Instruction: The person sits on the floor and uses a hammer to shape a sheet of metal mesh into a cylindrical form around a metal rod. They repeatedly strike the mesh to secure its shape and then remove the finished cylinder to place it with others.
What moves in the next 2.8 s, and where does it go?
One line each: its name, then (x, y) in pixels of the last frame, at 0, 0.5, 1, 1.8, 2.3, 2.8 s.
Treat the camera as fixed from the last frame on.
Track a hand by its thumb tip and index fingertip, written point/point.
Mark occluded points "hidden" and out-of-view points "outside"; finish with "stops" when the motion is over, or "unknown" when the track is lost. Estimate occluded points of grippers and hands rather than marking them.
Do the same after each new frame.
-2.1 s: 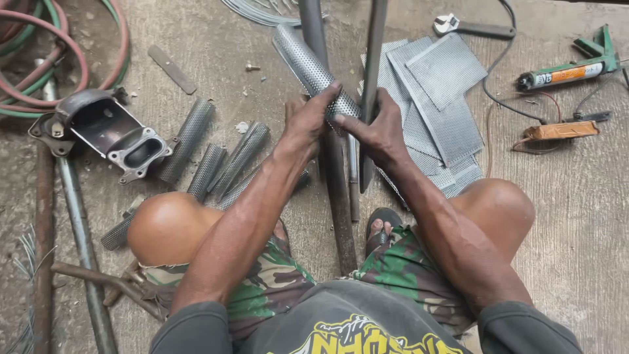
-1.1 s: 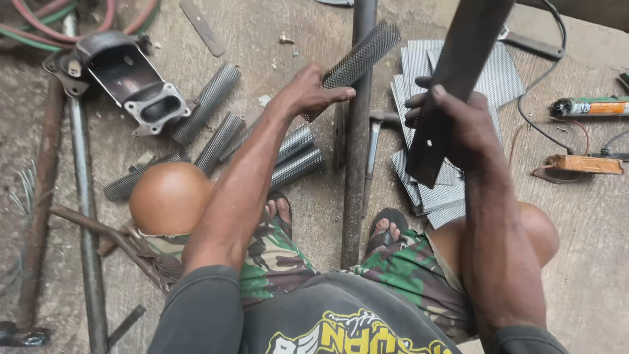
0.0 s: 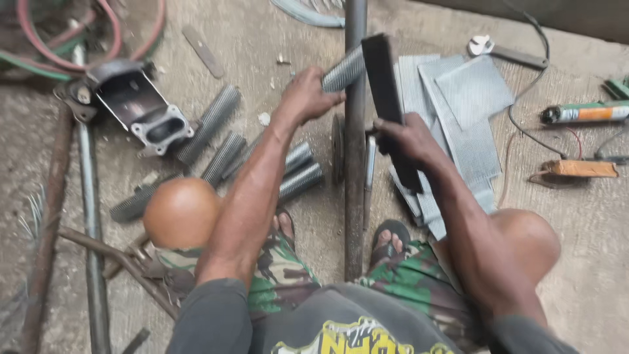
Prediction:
flat steel bar with a hole: (391, 110) (422, 98) (401, 107) (429, 84) (417, 87) (409, 79)
left hand: (346, 104)/(325, 87) (336, 109)/(329, 78) (342, 110)/(339, 97) (341, 110)/(334, 102) (347, 93)/(332, 83) (350, 98)/(336, 83)
right hand: (374, 128)/(373, 143) (403, 122)/(437, 79) (398, 146)/(387, 126) (392, 118)/(392, 103) (391, 111)/(445, 55) (378, 92)/(434, 40)

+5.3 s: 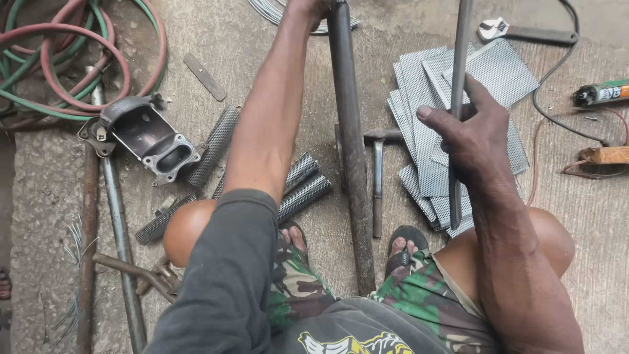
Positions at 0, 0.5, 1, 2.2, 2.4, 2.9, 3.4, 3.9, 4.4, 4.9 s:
perforated metal mesh cylinder: hidden hidden hidden (333, 121) (314, 121) (333, 122) (333, 124) (334, 125) (334, 113) (334, 112)
flat steel bar with a hole: (458, 103) (482, 98) (516, 143) (391, 181) stops
metal-handled hammer: (377, 179) (377, 179) (377, 179) (377, 167) (389, 164) (436, 141) (425, 139) (411, 138) (410, 127) (392, 119)
right hand: (421, 113)/(464, 80) (422, 108)/(454, 74) (474, 91)/(467, 97) (376, 173)/(379, 172) (380, 162)/(387, 161) (425, 113)/(423, 112) (415, 137)/(419, 139) (398, 136)/(406, 145) (398, 124)/(408, 135) (381, 123)/(391, 139)

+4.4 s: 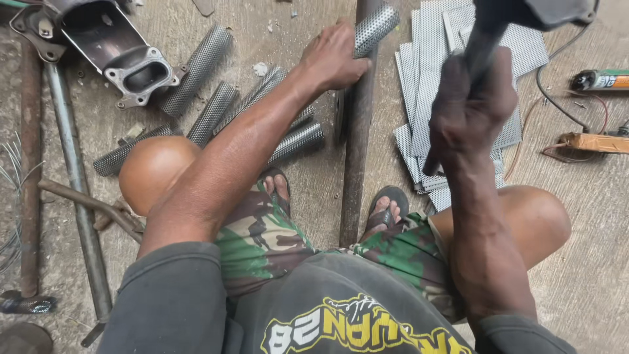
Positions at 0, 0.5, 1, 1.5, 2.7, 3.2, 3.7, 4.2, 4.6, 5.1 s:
perforated metal mesh cylinder: (354, 51) (354, 50) (358, 46) (352, 49) (361, 46) (355, 44) (370, 42) (378, 34) (372, 40) (381, 36)
metal-handled hammer: (472, 69) (442, 60) (415, 69) (432, 70) (422, 77) (401, 78) (424, 80) (433, 81) (438, 71) (414, 76)
left hand: (363, 68)/(352, 47) (361, 67)/(354, 53) (364, 68)/(355, 47) (346, 92)/(331, 68) (362, 77)/(348, 65) (344, 91)/(328, 80) (371, 69)/(354, 63) (367, 71)/(351, 66) (365, 73)/(349, 71) (362, 75)/(353, 70)
right hand: (455, 65)/(459, 81) (424, 65)/(431, 86) (405, 72)/(414, 83) (417, 67)/(430, 87) (409, 83)/(417, 95) (388, 85)/(401, 93) (417, 79)/(427, 94) (418, 81)/(430, 96) (417, 72)/(429, 90) (405, 72)/(415, 87)

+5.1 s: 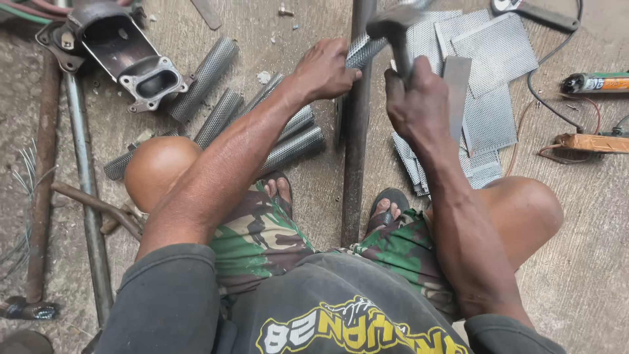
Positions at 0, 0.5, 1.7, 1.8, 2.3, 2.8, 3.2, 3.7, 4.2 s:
perforated metal mesh cylinder: (375, 41) (386, 39) (351, 44) (347, 36) (366, 43) (345, 47) (356, 61) (354, 62) (357, 56)
metal-handled hammer: (406, 74) (399, 90) (458, 81) (457, 78) (426, 98) (422, 88) (440, 69) (423, 69) (436, 63)
left hand: (358, 77)/(350, 74) (348, 84)/(346, 74) (327, 54)/(315, 33) (335, 42)/(326, 5) outside (362, 61)/(361, 46) (370, 72)/(359, 68) (369, 71)/(356, 64) (375, 73)/(356, 62)
right hand: (397, 70)/(407, 84) (389, 91)/(400, 104) (441, 57)/(444, 69) (433, 61)/(442, 63) (389, 106)/(408, 114) (409, 73)/(411, 95) (422, 69)/(430, 83) (404, 69)/(417, 86) (416, 61)/(432, 82)

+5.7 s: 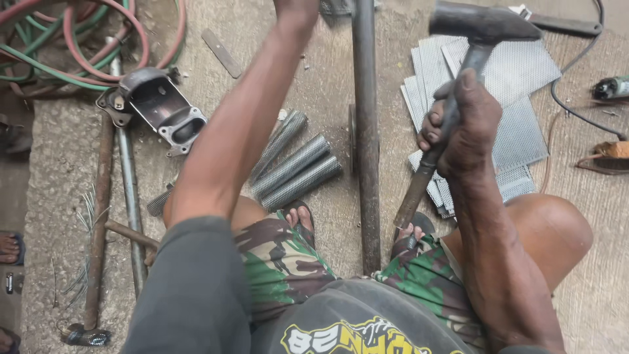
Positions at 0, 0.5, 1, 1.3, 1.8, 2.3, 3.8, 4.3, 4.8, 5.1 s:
perforated metal mesh cylinder: hidden hidden hidden (207, 57) (196, 81) stops
metal-handled hammer: (454, 108) (477, 89) (424, 108) (405, 117) (430, 123) (610, 181) hidden (457, 249) stops
flat perforated mesh sheet: (511, 67) (511, 67) (511, 67) (511, 67) (511, 67) (511, 67) (506, 68) (593, 40) (440, 98) (377, 94)
right hand: (470, 78)/(440, 98) (497, 72)/(454, 90) (489, 79)/(454, 93) (469, 86)/(441, 92) (477, 84)/(453, 80) outside (514, 77)/(554, 86) outside (542, 103)/(526, 104) (478, 114)/(484, 86)

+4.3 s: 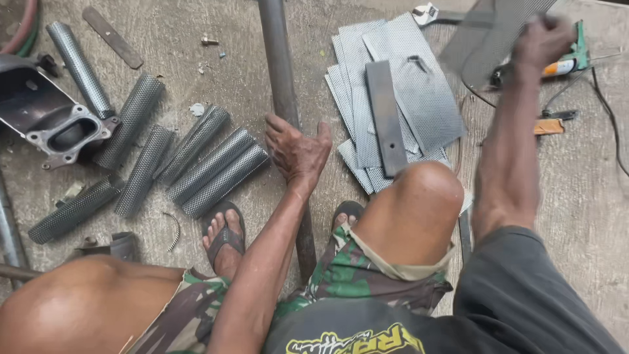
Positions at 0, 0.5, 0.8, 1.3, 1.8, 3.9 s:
flat steel bar with a hole: (386, 118) (386, 118) (386, 118) (386, 118) (386, 118) (339, 73)
flat perforated mesh sheet: (494, 31) (361, 91) (300, 88) (284, 68) (271, 52) (275, 35)
left hand: (326, 125)/(268, 119) (234, 76)/(279, 114) (276, 76)/(279, 63) unknown
right hand: (538, 31)/(527, 23) (451, 86)/(437, 87) (395, 99)/(398, 69) (419, 150)/(415, 149) (429, 155)/(459, 147) (343, 133)/(347, 100)

